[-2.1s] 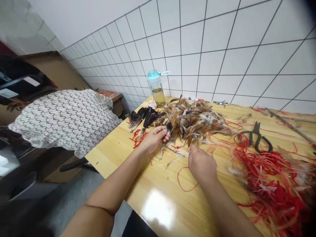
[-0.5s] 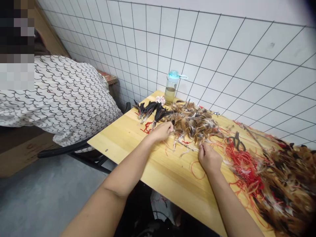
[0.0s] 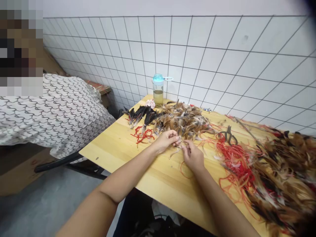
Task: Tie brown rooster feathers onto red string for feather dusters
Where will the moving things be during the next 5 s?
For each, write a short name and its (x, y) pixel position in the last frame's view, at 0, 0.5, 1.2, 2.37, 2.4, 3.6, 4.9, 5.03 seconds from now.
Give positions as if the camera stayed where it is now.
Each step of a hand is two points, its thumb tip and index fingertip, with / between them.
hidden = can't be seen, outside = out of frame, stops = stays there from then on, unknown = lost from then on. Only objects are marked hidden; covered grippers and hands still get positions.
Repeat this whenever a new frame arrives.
small bunch of brown feathers: (184, 137) (186, 138) (190, 137) (186, 143) (185, 143) (195, 138) (190, 136) (188, 138)
left hand: (181, 138)/(177, 139) (186, 142)/(182, 142) (155, 136)/(159, 135) (182, 150)/(181, 150) (182, 150)/(181, 149) outside (178, 136)/(178, 139) (182, 140)/(180, 142)
right hand: (183, 146)/(183, 142) (185, 145)/(182, 149) (189, 144)/(188, 148) (180, 149)/(178, 152) (180, 149)/(178, 152) (197, 143)/(194, 145) (191, 143)/(187, 146) (189, 144)/(185, 147)

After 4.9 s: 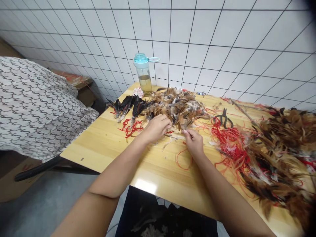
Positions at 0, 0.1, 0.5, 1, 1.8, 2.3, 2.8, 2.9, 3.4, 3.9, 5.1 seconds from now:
small bunch of brown feathers: (184, 124) (182, 125) (180, 126) (187, 124) (185, 124) (183, 126) (194, 122) (195, 122) (202, 119) (208, 119) (195, 125)
looped red string: (184, 159) (184, 159) (184, 159) (183, 155) (185, 158) (181, 157) (189, 157) (189, 156) (185, 156) (184, 156) (177, 152)
left hand: (170, 125)/(170, 128) (174, 129)/(173, 131) (178, 131)/(175, 132) (160, 119)/(160, 121) (175, 125)/(171, 126) (180, 133)/(177, 132) (165, 123)/(166, 124) (168, 123)/(169, 124) (178, 121)/(181, 120) (191, 135)/(190, 133) (190, 129)/(189, 126)
right hand: (185, 131)/(181, 134) (182, 132)/(179, 135) (177, 135)/(177, 139) (185, 130)/(184, 134) (184, 131)/(181, 135) (178, 134)/(181, 140) (192, 126)/(190, 131) (192, 126)/(191, 131) (198, 125)/(195, 131) (204, 124)/(201, 130) (187, 131)/(187, 136)

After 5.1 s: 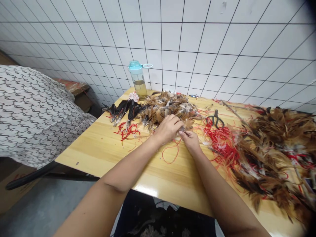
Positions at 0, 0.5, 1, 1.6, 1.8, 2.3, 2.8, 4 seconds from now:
small bunch of brown feathers: (187, 125) (187, 122) (184, 124) (181, 122) (181, 122) (184, 123) (191, 120) (186, 123)
left hand: (182, 129)/(182, 127) (179, 125)/(179, 127) (183, 132)/(179, 132) (183, 130)/(178, 130) (183, 129)/(178, 130) (183, 128)/(179, 130) (175, 129)/(174, 130) (184, 129)/(179, 129)
right hand: (179, 132)/(180, 136) (183, 129)/(183, 133) (179, 132)/(180, 137) (178, 133)/(176, 133) (178, 133)/(176, 135) (179, 131)/(178, 135) (189, 125)/(187, 130) (181, 130)/(183, 136)

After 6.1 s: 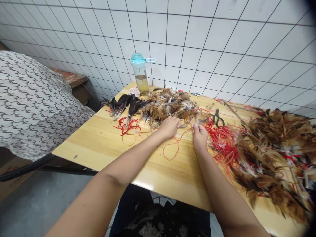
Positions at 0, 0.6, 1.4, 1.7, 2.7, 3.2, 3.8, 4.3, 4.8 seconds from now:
small bunch of brown feathers: hidden (196, 119) (189, 120) (192, 120) (194, 120) (193, 121) (192, 120) (189, 124) (189, 123)
left hand: (178, 126)/(179, 127) (181, 126)/(181, 125) (182, 126)/(182, 127) (180, 122)/(182, 121) (180, 127)/(183, 127) (181, 125)/(181, 127) (181, 125)/(181, 124) (184, 127)/(183, 126) (180, 126)/(184, 126)

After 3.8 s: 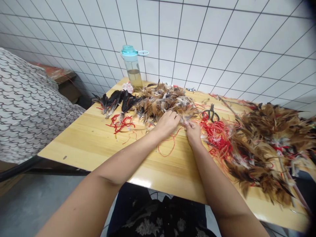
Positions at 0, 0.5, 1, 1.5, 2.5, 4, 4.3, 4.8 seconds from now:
left hand: (177, 121)/(177, 120) (180, 123)/(179, 122) (176, 122)/(179, 122) (182, 122)/(184, 124) (170, 111)/(171, 112) (181, 117)/(177, 123) (181, 120)/(179, 117) (180, 123)/(179, 122)
right hand: (184, 121)/(185, 128) (180, 123)/(182, 129) (179, 123)/(180, 128) (183, 121)/(183, 125) (188, 119)/(184, 123) (183, 121)/(179, 123) (183, 121)/(179, 123) (179, 122)/(179, 127)

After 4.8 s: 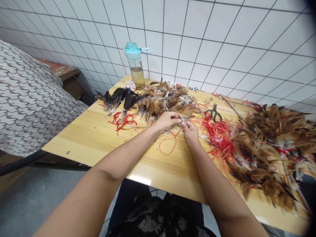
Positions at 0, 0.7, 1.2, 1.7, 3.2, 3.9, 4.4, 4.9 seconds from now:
small bunch of brown feathers: (187, 117) (191, 113) (188, 116) (198, 114) (205, 114) (197, 113) (194, 114) (190, 114)
single brown feather: hidden hidden hidden hidden (192, 122) (186, 117) (185, 121) (183, 117)
left hand: (182, 122)/(181, 121) (179, 118)/(181, 120) (181, 120)/(179, 120) (176, 120)/(177, 120) (189, 123)/(188, 122) (183, 121)/(179, 121) (182, 124)/(178, 122) (180, 120)/(178, 118)
right hand: (181, 121)/(181, 126) (187, 118)/(187, 125) (181, 122)/(182, 126) (193, 117)/(193, 120) (200, 116)/(195, 119) (191, 119)/(188, 121) (189, 119)/(187, 123) (185, 122)/(186, 127)

